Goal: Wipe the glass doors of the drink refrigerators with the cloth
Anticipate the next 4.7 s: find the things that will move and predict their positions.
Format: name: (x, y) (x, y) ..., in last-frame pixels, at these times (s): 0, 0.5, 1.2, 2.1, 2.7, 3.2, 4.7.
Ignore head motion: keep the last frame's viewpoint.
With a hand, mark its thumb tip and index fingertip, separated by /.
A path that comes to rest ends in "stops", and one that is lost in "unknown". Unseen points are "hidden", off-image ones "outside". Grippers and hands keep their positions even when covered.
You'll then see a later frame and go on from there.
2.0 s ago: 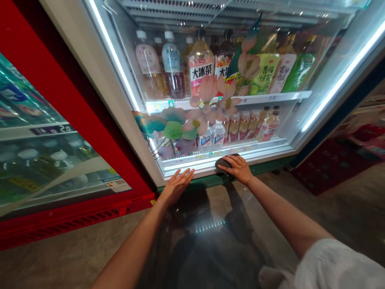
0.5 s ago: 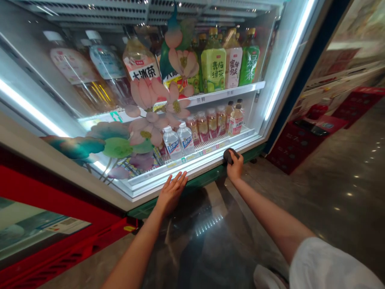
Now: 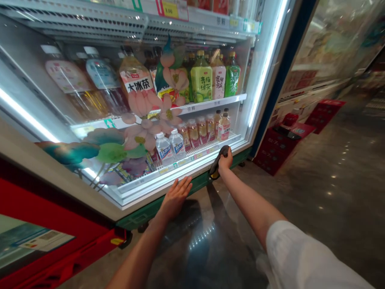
dark gray and yellow cleaning cloth: (220, 161) (229, 149) (245, 141) (242, 144) (250, 133) (248, 135) (244, 130)
left hand: (182, 194)/(192, 185) (201, 182)/(209, 173) (218, 163)/(226, 155) (223, 159)/(233, 151) (231, 150)/(241, 142) (231, 150)/(241, 141) (215, 153)/(225, 141)
right hand: (216, 156)/(225, 145) (218, 151)/(231, 141) (237, 141)/(247, 136) (241, 139)/(247, 140) (248, 131)/(252, 131) (245, 133)/(251, 130) (234, 136)/(239, 124)

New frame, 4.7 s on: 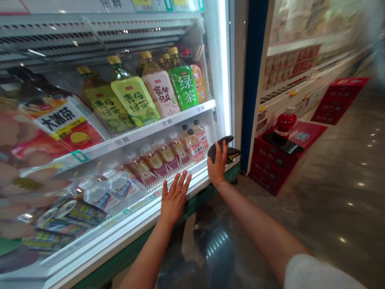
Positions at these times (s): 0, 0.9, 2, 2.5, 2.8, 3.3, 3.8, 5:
dark gray and yellow cleaning cloth: (221, 152) (207, 157) (170, 180) (153, 192) (154, 184) (134, 196) (92, 218) outside
left hand: (182, 191)/(191, 177) (158, 209)/(161, 194) (126, 236)/(129, 219) (112, 243)/(98, 233) (104, 251)/(88, 237) (90, 264)/(72, 252) outside/(30, 288) outside
right hand: (209, 162)/(213, 146) (194, 171)/(187, 158) (163, 202)/(141, 201) (146, 218)/(125, 222) (142, 215)/(120, 215) (121, 228)/(94, 230) (78, 254)/(37, 264) outside

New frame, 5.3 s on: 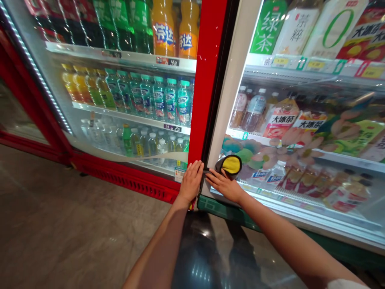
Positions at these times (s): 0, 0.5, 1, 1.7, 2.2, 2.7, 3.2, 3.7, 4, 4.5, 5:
dark gray and yellow cleaning cloth: (226, 167) (235, 146) (240, 147) (242, 149) (250, 165) (277, 172) (295, 176) (303, 182) (332, 186) (337, 192) (342, 196)
left hand: (196, 177)/(204, 162) (195, 171)/(202, 155) (197, 168)/(202, 151) (203, 167)/(208, 150) (213, 171)/(216, 155) (231, 174)/(234, 158) (247, 170)/(250, 154) (261, 175)/(269, 159) (270, 177)/(285, 165) (281, 181)/(299, 169) (296, 184)/(320, 171)
right hand: (216, 181)/(205, 177) (219, 166)/(207, 158) (220, 162)/(210, 151) (228, 165)/(217, 153) (237, 177)/(227, 166) (257, 178)/(250, 163) (270, 178)/(268, 164) (285, 185)/(278, 172) (302, 185)/(305, 170) (309, 190)/(309, 175) (317, 193)/(319, 178)

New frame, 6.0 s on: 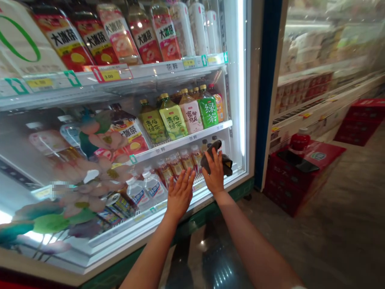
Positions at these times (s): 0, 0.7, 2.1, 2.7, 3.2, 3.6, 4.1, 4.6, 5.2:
dark gray and yellow cleaning cloth: (217, 161) (232, 167) (248, 146) (247, 123) (236, 142) (237, 130) (217, 138) (203, 148) (197, 154)
left hand: (189, 187)/(194, 173) (198, 184)/(210, 170) (217, 169)/(230, 158) (217, 159)/(229, 146) (210, 162)/(221, 147) (204, 165)/(213, 149) (188, 172)/(191, 155) (172, 181)/(168, 163) (150, 196)/(140, 178)
right hand: (206, 169)/(206, 154) (220, 169)/(227, 155) (239, 147)/(249, 137) (235, 127)/(243, 115) (226, 150)/(228, 135) (224, 139)/(228, 123) (206, 151)/(202, 135) (194, 164)/(183, 148) (186, 168)/(173, 153)

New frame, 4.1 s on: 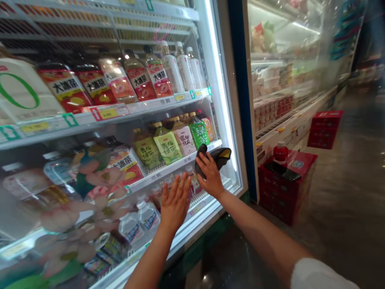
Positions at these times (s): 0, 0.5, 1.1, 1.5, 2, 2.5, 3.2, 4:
dark gray and yellow cleaning cloth: (212, 159) (200, 170) (196, 178) (175, 189) (156, 199) (134, 210) (65, 237) outside
left hand: (188, 197)/(190, 179) (172, 209)/(168, 190) (149, 230)/(139, 212) (131, 248)/(117, 227) (103, 267)/(85, 246) (87, 279)/(55, 262) outside outside
right hand: (203, 173)/(198, 158) (193, 187)/(182, 173) (186, 193)/(172, 180) (166, 211)/(145, 202) (146, 221)/(124, 211) (117, 236)/(93, 224) (42, 280)/outside outside

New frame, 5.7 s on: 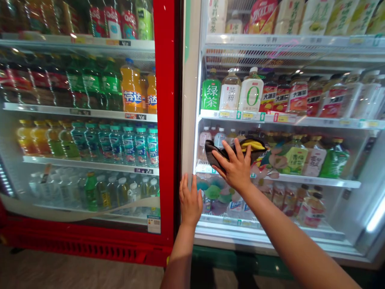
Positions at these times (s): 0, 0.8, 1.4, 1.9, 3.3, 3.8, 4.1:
dark gray and yellow cleaning cloth: (237, 151) (236, 142) (257, 142) (276, 150) (287, 133) (291, 133) (286, 156)
left hand: (198, 190)/(195, 175) (235, 166)/(231, 146) (257, 156)/(259, 138) (270, 160)/(278, 148) (285, 150)/(293, 132) (289, 150)/(298, 134) (283, 163)/(295, 151)
right hand: (214, 165)/(213, 153) (235, 157)/(233, 138) (288, 159)/(276, 152) (303, 179)/(295, 169) (334, 179)/(323, 166) (344, 171)/(331, 161) (351, 180)/(337, 167)

